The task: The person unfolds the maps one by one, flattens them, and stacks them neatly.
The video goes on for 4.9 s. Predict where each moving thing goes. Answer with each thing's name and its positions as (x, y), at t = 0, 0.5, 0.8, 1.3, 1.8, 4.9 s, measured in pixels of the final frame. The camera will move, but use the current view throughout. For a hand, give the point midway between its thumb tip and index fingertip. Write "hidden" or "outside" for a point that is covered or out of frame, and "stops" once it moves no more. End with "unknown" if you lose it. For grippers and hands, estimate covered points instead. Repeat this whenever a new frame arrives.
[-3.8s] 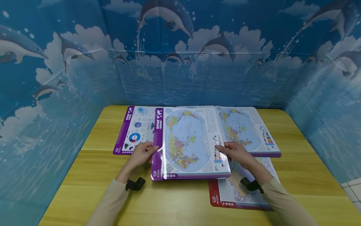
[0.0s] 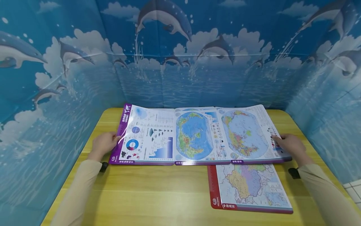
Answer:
purple-edged folding world map: (196, 136) (196, 132) (197, 132) (197, 132) (197, 132) (238, 131)
red-edged folding China map: (248, 183) (248, 183) (248, 183) (248, 183) (248, 183) (247, 171)
left hand: (125, 138) (127, 136) (127, 136) (132, 135) (185, 158) (206, 180)
right hand: (281, 139) (277, 136) (276, 139) (277, 141) (278, 156) unknown

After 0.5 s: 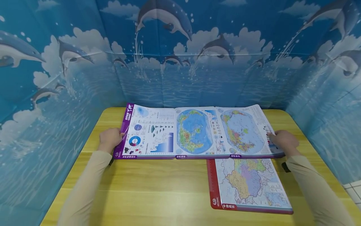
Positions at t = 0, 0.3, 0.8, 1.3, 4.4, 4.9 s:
purple-edged folding world map: (196, 132) (197, 132) (197, 132) (198, 132) (239, 131) (239, 131)
red-edged folding China map: (248, 183) (248, 183) (248, 183) (248, 183) (247, 172) (206, 144)
left hand: (127, 136) (127, 136) (131, 135) (185, 158) (207, 181) (179, 157)
right hand: (277, 136) (277, 140) (277, 141) (278, 156) unknown

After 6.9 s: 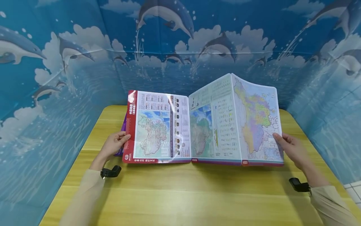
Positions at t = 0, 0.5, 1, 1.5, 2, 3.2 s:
red-edged folding China map: (210, 126) (205, 128) (205, 130) (204, 130) (202, 133) hidden
left hand: (137, 136) (121, 134) (120, 138) (120, 137) (124, 137) unknown
right hand: (278, 136) (300, 139) unknown

